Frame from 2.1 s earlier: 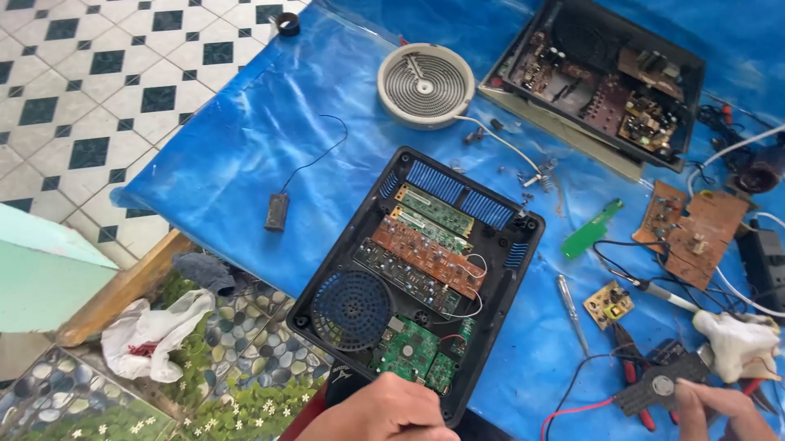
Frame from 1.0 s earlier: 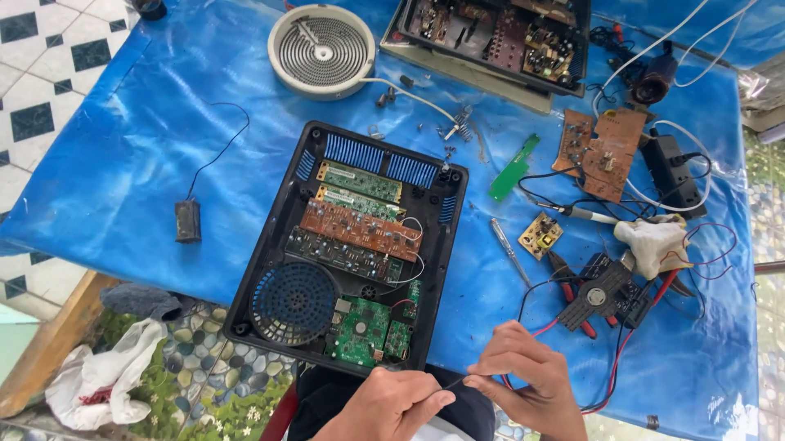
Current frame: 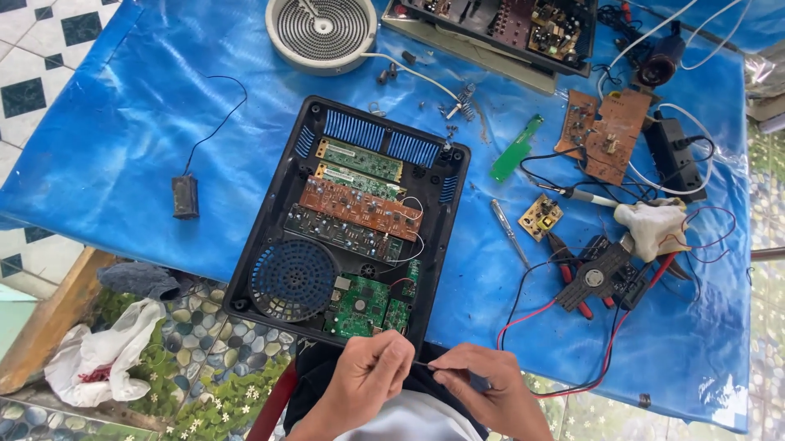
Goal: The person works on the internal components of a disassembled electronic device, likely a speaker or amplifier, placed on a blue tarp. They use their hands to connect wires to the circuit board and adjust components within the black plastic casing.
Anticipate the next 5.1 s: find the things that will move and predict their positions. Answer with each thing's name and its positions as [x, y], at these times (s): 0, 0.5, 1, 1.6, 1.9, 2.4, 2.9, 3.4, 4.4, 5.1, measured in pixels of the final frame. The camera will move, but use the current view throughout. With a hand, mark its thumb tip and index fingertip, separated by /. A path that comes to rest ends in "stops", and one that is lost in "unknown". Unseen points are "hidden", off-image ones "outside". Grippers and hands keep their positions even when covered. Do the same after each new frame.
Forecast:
thin black wire: [420, 363] [406, 341] [423, 332] [416, 303] [413, 304] [360, 270] [343, 269] [359, 262] [384, 262] [372, 267]
left hand: [402, 342]/[401, 380] [351, 307]/[368, 339] [387, 310]/[392, 348] [362, 300]/[395, 307] [343, 303]/[357, 318] [285, 306]/[296, 297] [289, 303]/[297, 291] [293, 302]/[300, 289] [362, 280]/[363, 270] [365, 287]/[370, 279]
right hand: [435, 374]/[427, 364] [444, 361]/[437, 351] [476, 327]/[472, 331] [465, 300]/[459, 291] [486, 277]/[480, 266] [424, 241]/[416, 228] [387, 240]/[375, 229] [408, 230]/[399, 218] [401, 223]/[394, 219] [393, 246]/[376, 249]

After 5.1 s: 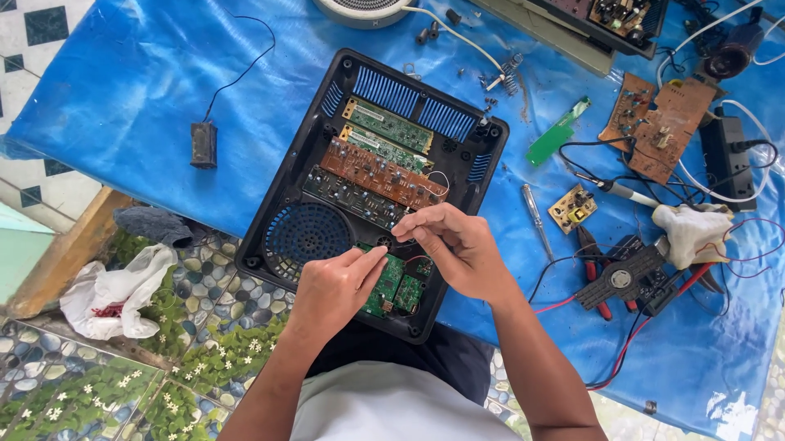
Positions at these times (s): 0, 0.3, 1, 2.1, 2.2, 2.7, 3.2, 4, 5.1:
thin black wire: [391, 243] [388, 248] [388, 240] [392, 245] [394, 247] [394, 253] [406, 232] [417, 223] [383, 219]
left hand: [380, 262]/[386, 254] [397, 257]/[396, 239] [377, 245]/[380, 240] [385, 250]/[388, 245] [387, 251]/[390, 247] [394, 255]/[397, 247] [403, 250]/[403, 244] [404, 249]/[406, 235] [367, 217]/[372, 205]
right hand: [418, 224]/[400, 225] [406, 226]/[389, 226] [401, 243]/[390, 231] [399, 249]/[395, 243] [400, 250]/[395, 244] [400, 254]/[386, 252] [411, 220]/[405, 215] [429, 202]/[428, 199] [397, 221]/[391, 216]

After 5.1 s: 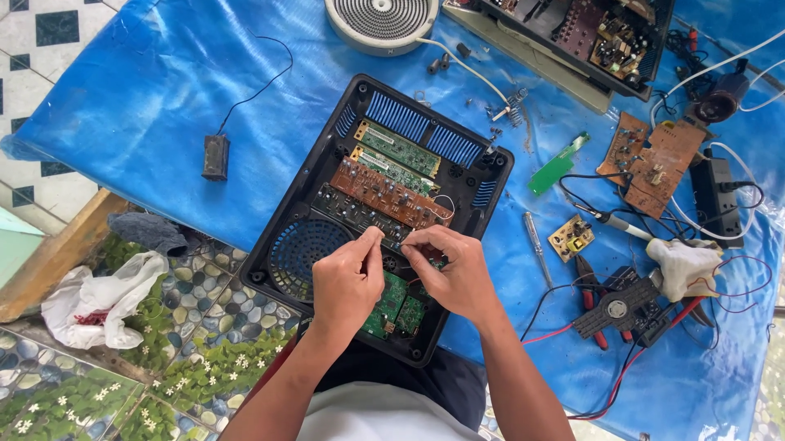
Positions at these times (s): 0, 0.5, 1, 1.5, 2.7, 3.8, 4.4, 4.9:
thin black wire: [392, 243] [381, 223] [372, 223] [374, 222] [371, 221] stops
left hand: [376, 239]/[381, 228] [342, 232]/[350, 222] [321, 222]/[325, 215] [274, 199]/[267, 197] [283, 204]/[280, 206] stops
right hand: [406, 245]/[401, 240] [424, 220]/[422, 223] [425, 216]/[425, 220] [427, 215]/[427, 220] [414, 206]/[411, 205] [413, 213]/[412, 215] stops

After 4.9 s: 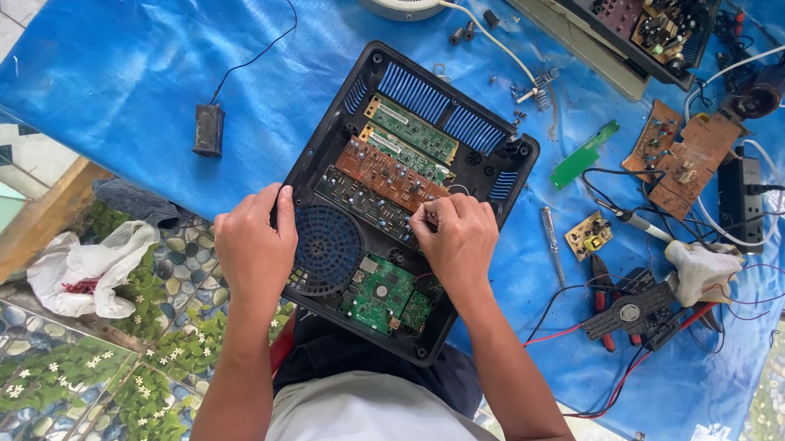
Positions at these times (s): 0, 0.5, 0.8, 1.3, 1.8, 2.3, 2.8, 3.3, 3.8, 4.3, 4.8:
thin black wire: [377, 212] [376, 212] [375, 213] [376, 212] [402, 216] [399, 222] [411, 215] [405, 221] [396, 228] [389, 231] [397, 246]
left hand: [287, 189]/[282, 189] [287, 190]/[281, 190] [287, 189]/[281, 189] [317, 198]/[313, 177] [392, 222]/[400, 204] [387, 229]/[391, 212] [400, 217]/[404, 189] [397, 230]/[400, 218] [387, 229]/[389, 213] [375, 225]/[380, 222] [367, 225]/[363, 201]
right hand: [430, 209]/[429, 211] [426, 211]/[425, 213] [428, 210]/[427, 212] [415, 211]/[411, 209] [411, 216]/[407, 216] [411, 225]/[413, 231] [422, 231]/[418, 235] [415, 230]/[413, 232] [409, 238]/[408, 241] stops

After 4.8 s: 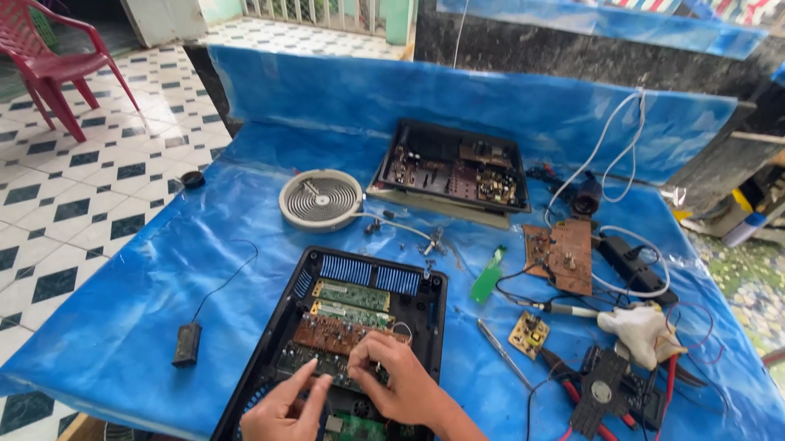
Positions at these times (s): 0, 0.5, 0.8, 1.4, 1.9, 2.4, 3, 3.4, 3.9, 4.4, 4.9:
left hand: [325, 379]/[318, 360] [335, 383]/[328, 365] [253, 379]/[253, 368] [254, 379]/[248, 363] [249, 384]/[248, 362] stops
right hand: [349, 365]/[351, 373] [354, 356]/[356, 368] [376, 351]/[379, 349] [377, 348]/[378, 349] [376, 345]/[377, 347] [376, 346]/[377, 346] [371, 346]/[374, 348] [368, 346]/[370, 346] [368, 345]/[369, 344] [373, 349]/[368, 344] [375, 346]/[372, 344]

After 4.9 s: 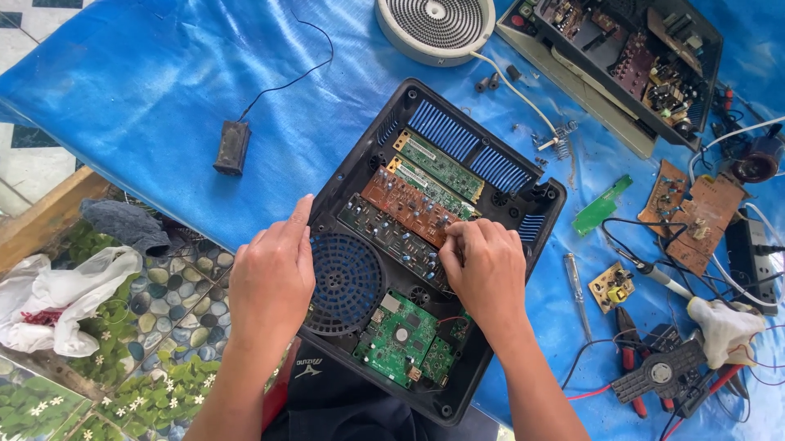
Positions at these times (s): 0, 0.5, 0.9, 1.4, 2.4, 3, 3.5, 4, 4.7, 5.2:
right hand: [453, 239]/[449, 234] [451, 238]/[449, 235] [451, 237]/[451, 237] [452, 237]/[453, 238] [450, 233]/[454, 247] [449, 232]/[450, 238] [451, 233]/[450, 237] [449, 232]/[449, 227] [445, 233]/[436, 222] [434, 221]/[432, 228]

